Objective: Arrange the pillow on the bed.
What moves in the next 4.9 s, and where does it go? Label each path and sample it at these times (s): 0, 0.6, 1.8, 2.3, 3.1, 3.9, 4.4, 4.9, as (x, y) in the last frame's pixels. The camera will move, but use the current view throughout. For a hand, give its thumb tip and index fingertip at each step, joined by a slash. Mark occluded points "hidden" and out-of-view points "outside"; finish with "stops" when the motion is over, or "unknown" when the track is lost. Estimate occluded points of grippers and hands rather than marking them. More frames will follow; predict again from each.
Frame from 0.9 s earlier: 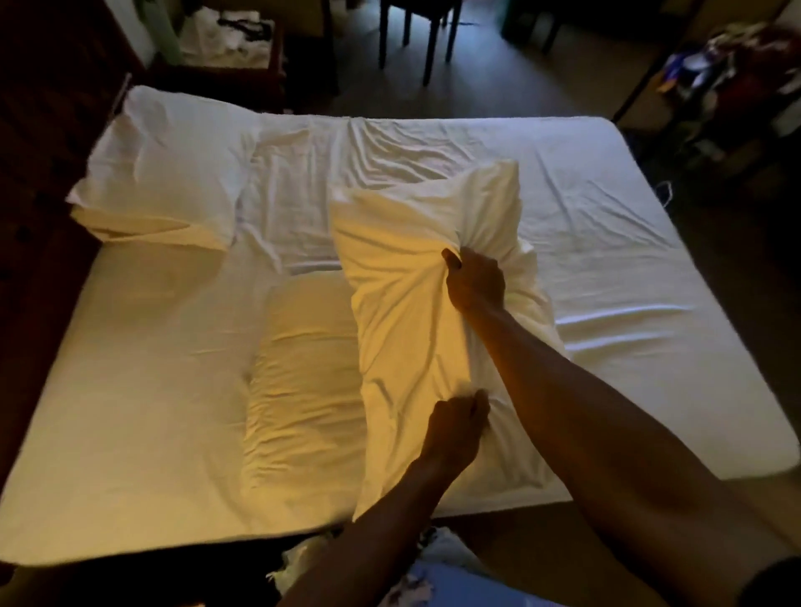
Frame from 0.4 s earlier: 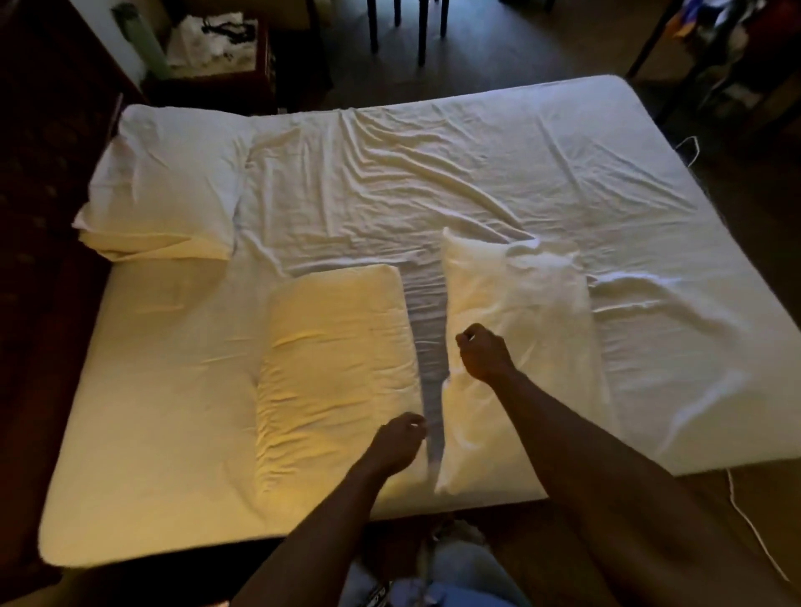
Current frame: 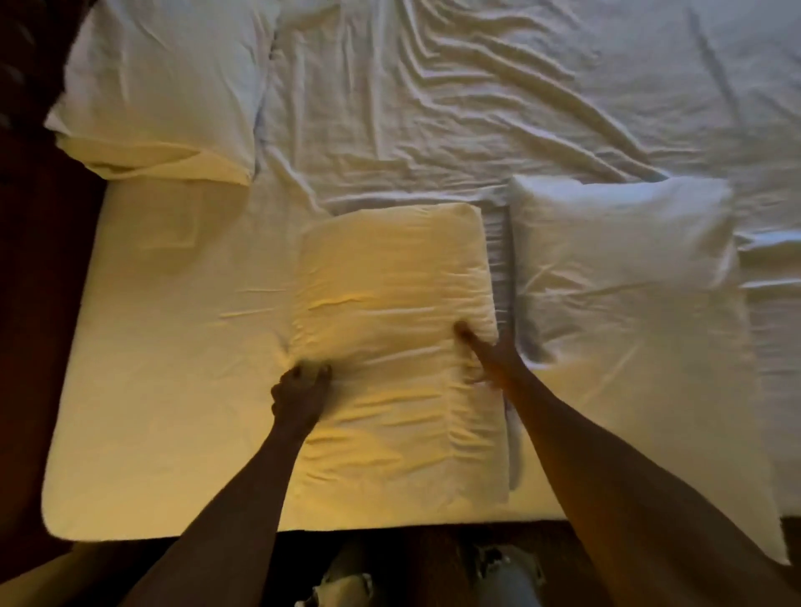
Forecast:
white pillow in pillowcase: (638, 344) (638, 344) (638, 344) (638, 344) (632, 342) (285, 407) outside (16, 403)
flat wrinkled cream pillow: (398, 357) (377, 358) (200, 361) (201, 355) (201, 355) (201, 355) hidden hidden
left hand: (330, 369)/(299, 374) (287, 349)/(277, 340) (208, 397)/(173, 367) (237, 406)/(191, 386) (601, 374)/(534, 382) (78, 409)/(33, 402) outside outside
right hand: (450, 326)/(480, 326) (416, 325)/(434, 344) (149, 292)/(170, 243) (243, 315)/(250, 301) (718, 351)/(733, 380) (426, 323)/(419, 336) (115, 406)/(138, 381) (13, 362)/(31, 306)

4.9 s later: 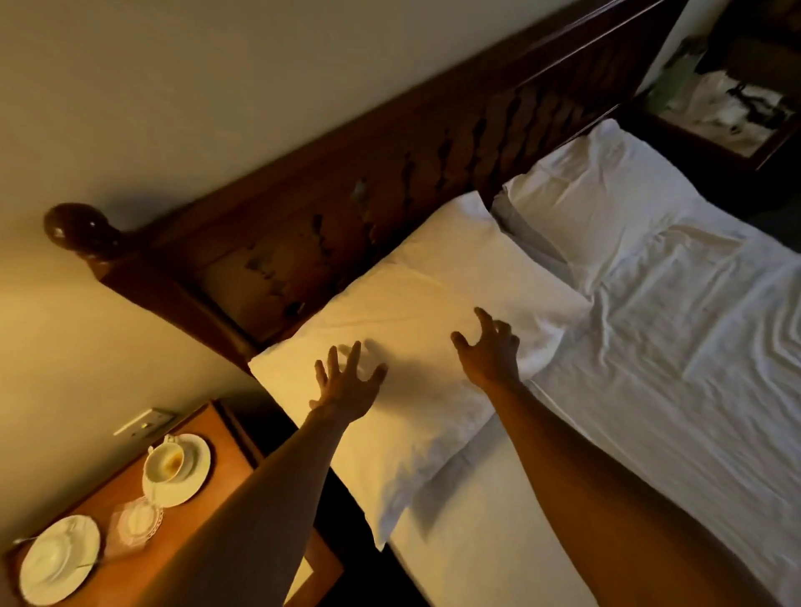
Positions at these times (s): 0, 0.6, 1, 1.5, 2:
left hand: (385, 366)/(359, 342) (404, 348)/(383, 327) (400, 341)/(381, 325) (402, 356)/(383, 338) (400, 358)/(382, 339)
right hand: (454, 335)/(478, 311) (449, 306)/(461, 284) (440, 300)/(454, 278) (446, 315)/(460, 292) (448, 315)/(462, 293)

